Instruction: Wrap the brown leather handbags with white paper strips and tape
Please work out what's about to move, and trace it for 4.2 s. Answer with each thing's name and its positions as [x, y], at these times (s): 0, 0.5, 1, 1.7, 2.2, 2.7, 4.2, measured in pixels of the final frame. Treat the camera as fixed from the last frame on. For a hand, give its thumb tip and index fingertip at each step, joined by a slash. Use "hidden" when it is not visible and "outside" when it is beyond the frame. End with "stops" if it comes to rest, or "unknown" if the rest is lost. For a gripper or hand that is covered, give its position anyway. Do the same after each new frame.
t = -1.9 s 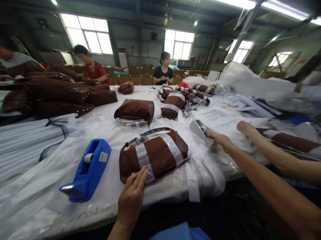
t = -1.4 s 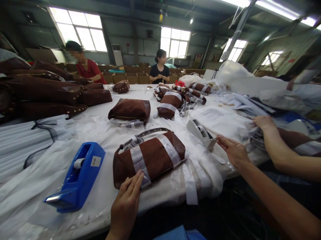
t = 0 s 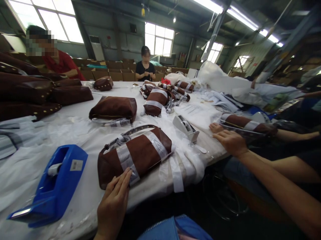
brown leather handbag with white strips: [135, 156] [135, 156] [134, 158] [135, 156] [136, 155] [138, 153] [166, 68]
left hand: [126, 183]/[132, 170] [124, 184]/[130, 170] [125, 185]/[129, 173] [126, 185]/[130, 174] [126, 188]/[131, 176] [114, 175]/[106, 161] [82, 151]/[90, 149]
right hand: [217, 137]/[211, 137] [164, 162]/[160, 164] [123, 165]/[127, 161] [123, 159]/[124, 151] [117, 161]/[109, 151] [142, 135]/[140, 126] [171, 79]/[166, 82]

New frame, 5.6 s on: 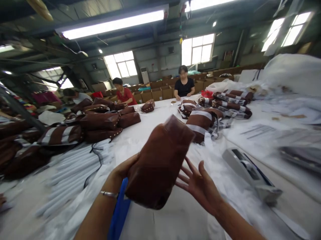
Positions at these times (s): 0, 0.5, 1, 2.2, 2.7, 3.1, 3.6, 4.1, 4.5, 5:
brown leather handbag: hidden [166, 206] [165, 202] [164, 189] [161, 188] [162, 180] [164, 189] [164, 188] [164, 190] [166, 188]
right hand: [198, 163]/[181, 158] outside [188, 220]/[173, 214] [193, 201]/[180, 201] [181, 207]/[165, 199] [179, 203]/[167, 200] [161, 195]/[156, 177] [163, 196]/[156, 180] [174, 183]/[171, 167] [199, 180]/[193, 176]

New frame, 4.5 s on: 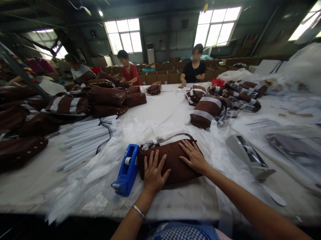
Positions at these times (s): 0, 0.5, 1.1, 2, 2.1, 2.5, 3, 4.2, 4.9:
brown leather handbag: [170, 162] [172, 161] [170, 149] [174, 164] [173, 162] [174, 163] [177, 163] [194, 172] [190, 170]
left hand: [168, 169]/[166, 155] [165, 168]/[163, 155] [160, 165]/[156, 152] [158, 183]/[166, 170] [157, 182]/[166, 170] [175, 183]/[174, 168] [201, 167]/[198, 166] [211, 164]/[204, 167] [210, 156]/[204, 168]
right hand: [181, 156]/[179, 144] [207, 155]/[199, 153] [184, 168]/[185, 142] [193, 176]/[183, 165] [192, 178]/[183, 166] [209, 172]/[206, 159] [206, 176]/[206, 163] [209, 171]/[212, 161] [212, 170]/[210, 170]

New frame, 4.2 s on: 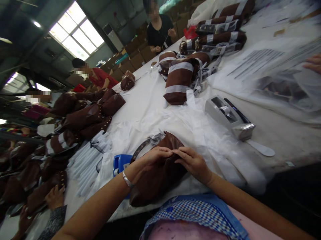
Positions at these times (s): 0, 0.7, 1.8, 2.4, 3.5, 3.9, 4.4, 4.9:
brown leather handbag: [156, 170] [155, 168] [154, 170] [152, 169] [156, 165] [154, 164] [153, 162] [151, 160]
left hand: [173, 154]/[171, 157] [172, 146]/[174, 157] [146, 192]/[150, 177] [146, 188]/[149, 173] [139, 189]/[144, 186] [148, 183]/[155, 176] [155, 183]/[157, 176] [157, 171]/[147, 160]
right hand: [177, 160]/[173, 150] [178, 158]/[176, 158] [183, 168]/[170, 161] [172, 173]/[156, 171] [174, 168]/[163, 174] [175, 168]/[164, 173] [158, 175]/[148, 164] [159, 172]/[149, 162]

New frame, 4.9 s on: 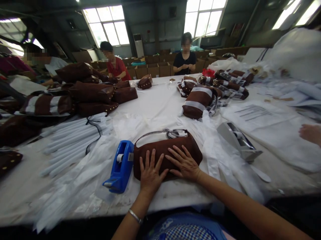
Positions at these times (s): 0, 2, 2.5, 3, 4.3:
white paper roll: hidden [82, 140] [121, 120] [170, 149] [168, 183]
right hand: [172, 170]/[166, 156] [105, 134]/[105, 132] [138, 113]/[137, 110] [194, 145]/[188, 138] [189, 180]/[186, 176]

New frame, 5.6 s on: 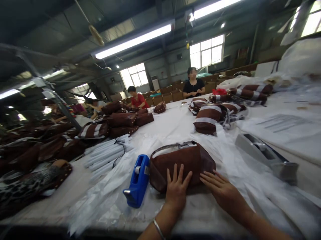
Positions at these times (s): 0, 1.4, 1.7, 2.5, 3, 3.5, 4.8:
brown leather handbag: [182, 166] [164, 148] [174, 164] [178, 166] [176, 169] [175, 168] [171, 157]
white paper roll: hidden [144, 158] [155, 172] [186, 187] [188, 183] [184, 187] [180, 161]
left hand: [187, 187]/[192, 173] [161, 159]/[156, 153] [171, 171]/[170, 168] [185, 191]/[183, 167] [180, 188]/[184, 174] [178, 187]/[184, 175] [169, 173]/[170, 157]
right hand: [212, 189]/[199, 181] [173, 181]/[163, 163] [193, 195]/[175, 177] [198, 182]/[186, 179] [224, 222]/[211, 197] [203, 181]/[199, 188] [217, 186]/[212, 181]

